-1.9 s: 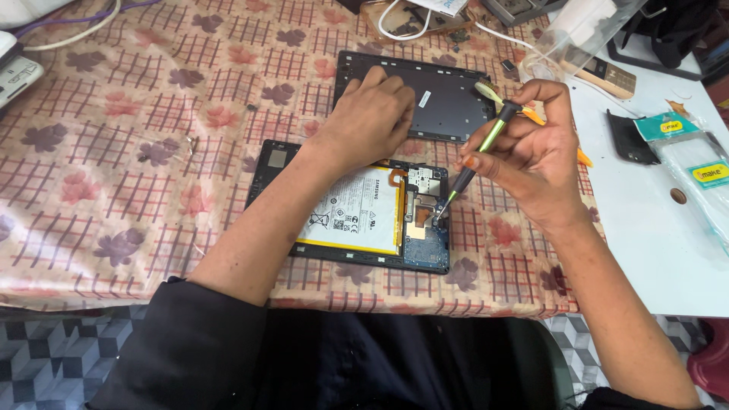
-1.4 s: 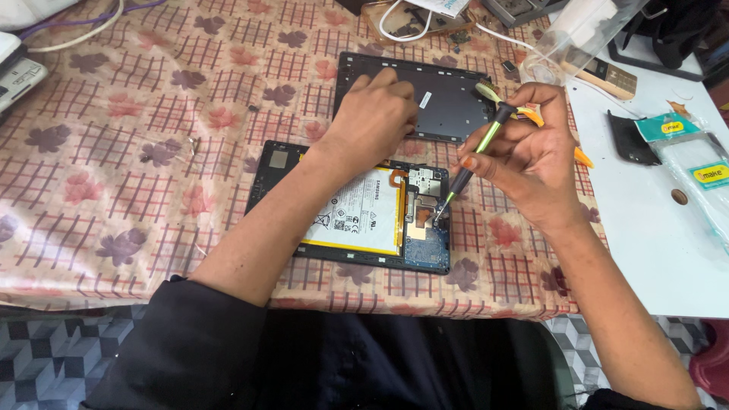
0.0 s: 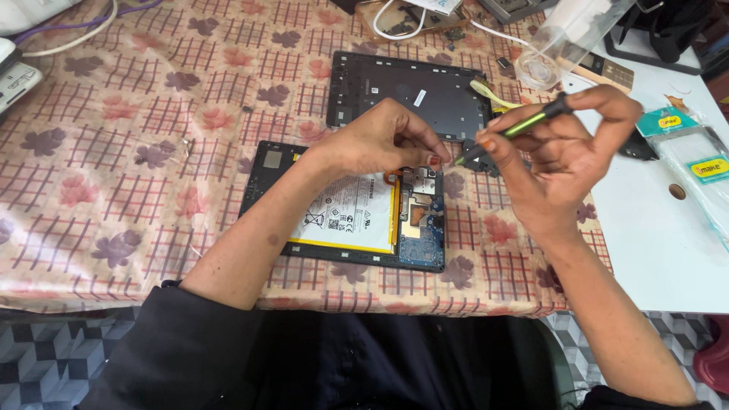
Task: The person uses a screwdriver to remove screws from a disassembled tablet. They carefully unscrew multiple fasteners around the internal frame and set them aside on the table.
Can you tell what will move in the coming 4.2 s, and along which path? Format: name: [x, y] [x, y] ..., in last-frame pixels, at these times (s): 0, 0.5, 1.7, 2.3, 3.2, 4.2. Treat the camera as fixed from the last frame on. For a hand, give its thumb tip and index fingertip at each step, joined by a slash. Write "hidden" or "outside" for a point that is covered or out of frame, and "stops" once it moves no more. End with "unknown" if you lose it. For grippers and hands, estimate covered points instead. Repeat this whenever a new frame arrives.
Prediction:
green and black precision screwdriver: [507, 134] [485, 144] [448, 182] [452, 178] [434, 173] [454, 174]
left hand: [428, 161]/[445, 156] [421, 167]/[434, 158] [415, 194]/[428, 172] [414, 193]/[428, 174] [399, 229]/[444, 115] [390, 237]/[452, 128]
right hand: [493, 133]/[565, 113] [475, 143]/[537, 118] [445, 188]/[488, 136] [448, 182]/[495, 139] [434, 170]/[456, 122] [455, 173]/[493, 126]

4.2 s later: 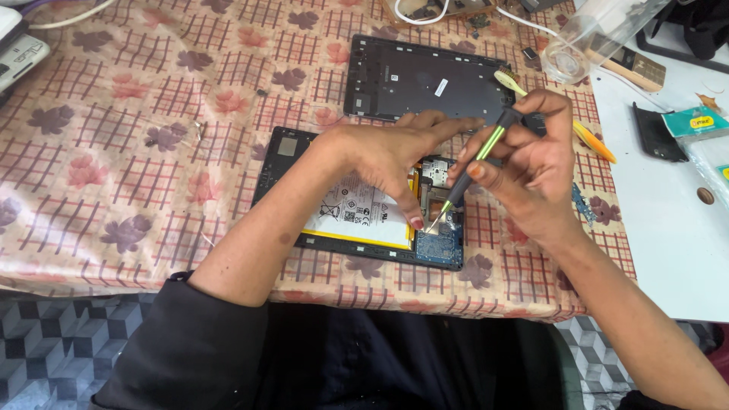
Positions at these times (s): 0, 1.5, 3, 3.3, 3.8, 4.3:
green and black precision screwdriver: [473, 167] [470, 175] [518, 137] [520, 138] [521, 143] [523, 143]
left hand: [401, 229]/[471, 119] [402, 236]/[466, 132] [434, 208]/[446, 193] [435, 207]/[443, 194] [431, 208]/[443, 193] [430, 211]/[441, 193]
right hand: [474, 167]/[517, 118] [468, 179]/[519, 127] [513, 137]/[587, 100] [515, 136]/[587, 102] [517, 138]/[591, 103] [514, 141]/[593, 104]

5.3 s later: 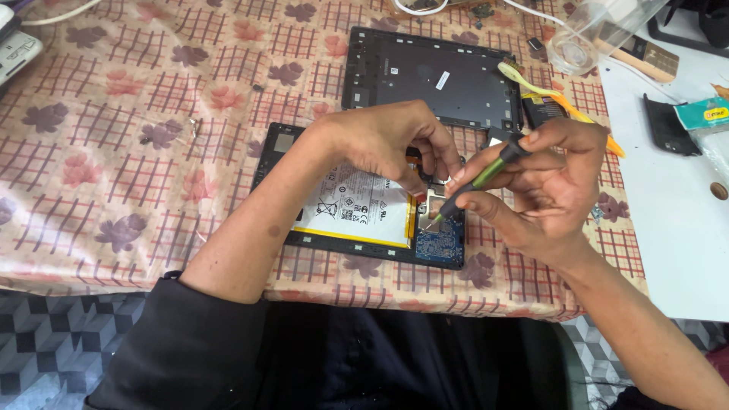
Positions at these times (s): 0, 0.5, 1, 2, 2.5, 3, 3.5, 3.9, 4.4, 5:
green and black precision screwdriver: [475, 184] [455, 197] [460, 199] [467, 194] [462, 186] [473, 191] [470, 165] [511, 113] [498, 120] [504, 119]
left hand: [415, 197]/[449, 178] [418, 187]/[449, 164] [421, 186]/[446, 155] [416, 184]/[442, 148] [420, 186]/[441, 149] [372, 87]/[377, 85] [391, 100]/[411, 98] [397, 104]/[409, 108] [401, 103]/[401, 96] [413, 98]/[406, 85]
right hand: [467, 192]/[530, 139] [449, 214]/[493, 166] [458, 209]/[500, 167] [459, 216]/[475, 160] [456, 202]/[501, 144] [459, 201]/[525, 149] [465, 167]/[520, 115] [507, 112]/[574, 85] [495, 118]/[559, 82] [499, 118]/[566, 87]

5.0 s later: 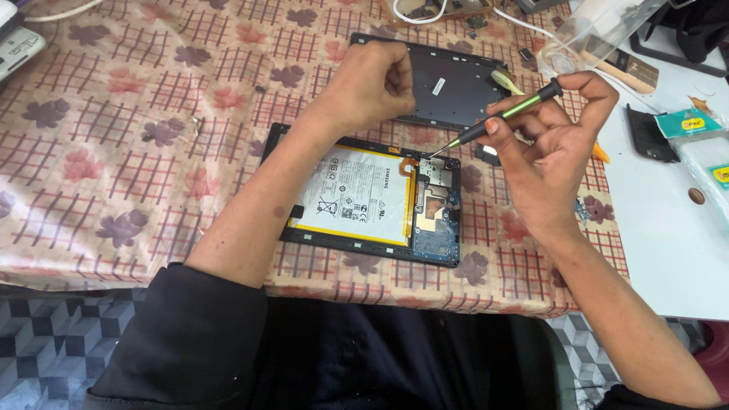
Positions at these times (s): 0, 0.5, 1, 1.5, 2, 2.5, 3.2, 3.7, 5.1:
green and black precision screwdriver: [498, 120] [527, 106] [502, 119] [498, 123] [497, 126] [489, 133] [499, 133] [507, 196] [498, 193]
left hand: [409, 98]/[402, 86] [429, 130]/[429, 100] [426, 146]/[429, 121] [422, 148]/[427, 123] [421, 148]/[430, 124] [425, 147]/[429, 123] [421, 149]/[433, 126] [422, 189]/[444, 148] [419, 189]/[442, 149]
right hand: [493, 119]/[557, 89] [519, 109]/[595, 87] [497, 120]/[571, 102] [486, 127]/[559, 106] [484, 133]/[555, 107] [476, 140]/[544, 116] [493, 137]/[567, 108] [514, 202]/[552, 142] [504, 198]/[540, 140]

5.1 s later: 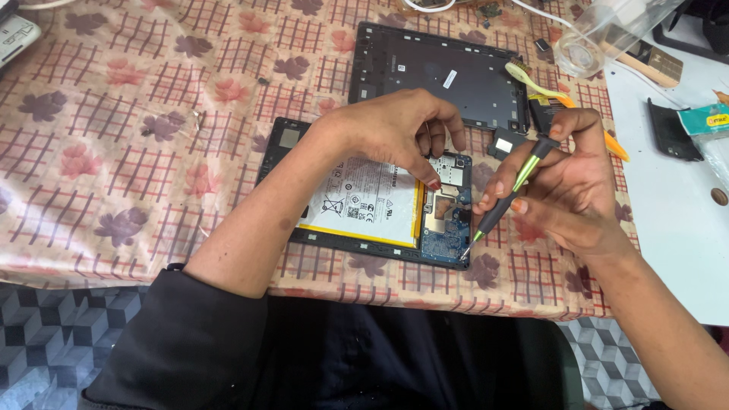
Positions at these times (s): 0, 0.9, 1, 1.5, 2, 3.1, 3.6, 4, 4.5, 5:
green and black precision screwdriver: [510, 195] [505, 196] [505, 196] [507, 193] [511, 192] [507, 200] [514, 226] [519, 214] [510, 216] [515, 214]
left hand: [427, 189]/[451, 148] [444, 267]/[498, 156] [443, 270]/[496, 158] [447, 267]/[496, 162] [446, 266]/[494, 168] [440, 266]/[497, 170] stops
right hand: [516, 200]/[555, 141] [512, 199]/[547, 139] [511, 200]/[547, 138] [516, 199]/[550, 136] [519, 197]/[557, 137] [512, 210]/[556, 145] [515, 241]/[556, 190] [519, 233]/[564, 176] [509, 233]/[553, 175] [516, 233]/[560, 173]

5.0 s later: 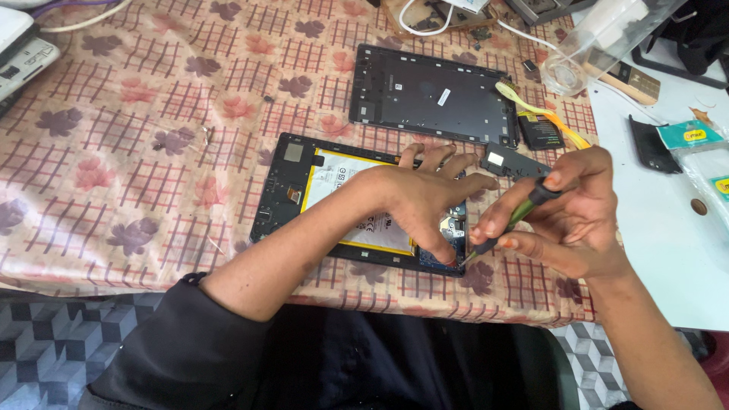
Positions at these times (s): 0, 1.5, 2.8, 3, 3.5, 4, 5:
left hand: [437, 274]/[493, 181] [438, 276]/[466, 250] [436, 272]/[462, 251] [437, 273]/[460, 253] [439, 278]/[453, 258] [438, 280]/[450, 264] [448, 269]/[467, 245]
right hand: [511, 239]/[552, 182] [513, 238]/[556, 182] [506, 239]/[551, 184] [513, 239]/[559, 184] [511, 238]/[561, 185] [521, 234]/[575, 178] [511, 238]/[559, 185]

